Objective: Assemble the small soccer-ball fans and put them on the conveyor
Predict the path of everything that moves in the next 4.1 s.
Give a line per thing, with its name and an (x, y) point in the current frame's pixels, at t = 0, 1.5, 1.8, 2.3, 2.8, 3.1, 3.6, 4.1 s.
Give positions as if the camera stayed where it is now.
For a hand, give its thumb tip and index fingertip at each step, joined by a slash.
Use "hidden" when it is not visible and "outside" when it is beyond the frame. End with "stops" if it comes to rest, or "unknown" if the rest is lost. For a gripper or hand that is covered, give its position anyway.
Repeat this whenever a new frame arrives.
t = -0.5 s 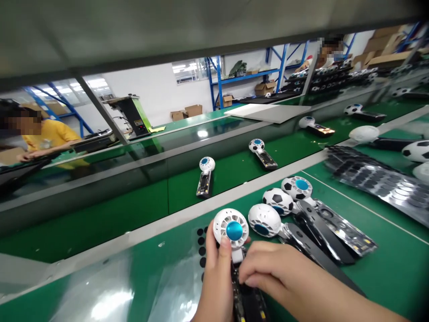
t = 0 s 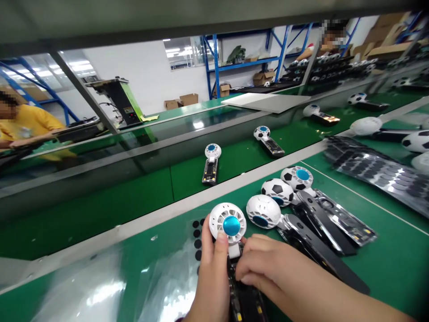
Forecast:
white-headed handheld fan: (235, 259) (236, 267) (228, 268) (247, 241) (216, 219) (179, 169) (186, 165) (186, 165)
white-headed handheld fan: (295, 235) (295, 235) (295, 235) (295, 235) (295, 235) (293, 235) (262, 245) hidden
left hand: (219, 225)/(214, 216) (220, 226)/(216, 216) (204, 228)/(202, 208) (246, 252)/(231, 221) (218, 211)/(206, 201) (182, 164)/(180, 163) (221, 217)/(221, 219) unknown

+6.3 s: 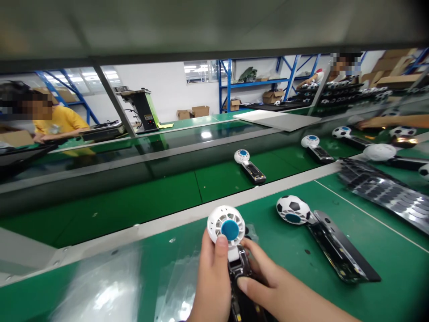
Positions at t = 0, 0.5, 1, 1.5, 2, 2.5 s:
white-headed handheld fan: (235, 259) (230, 180) (250, 155) stops
soccer-pattern handheld fan: (320, 234) (320, 234) (316, 228) (276, 238) (236, 226) (240, 225)
left hand: (221, 229)/(222, 224) (260, 294)/(254, 260) (292, 273)/(273, 242) (296, 241)/(261, 217) (224, 210)/(249, 224) (230, 209)/(243, 218)
right hand: (239, 281)/(231, 236) (231, 180)/(232, 172) (302, 216)/(294, 190) (306, 218)/(301, 192) (273, 249)/(261, 253) (277, 257)/(276, 260)

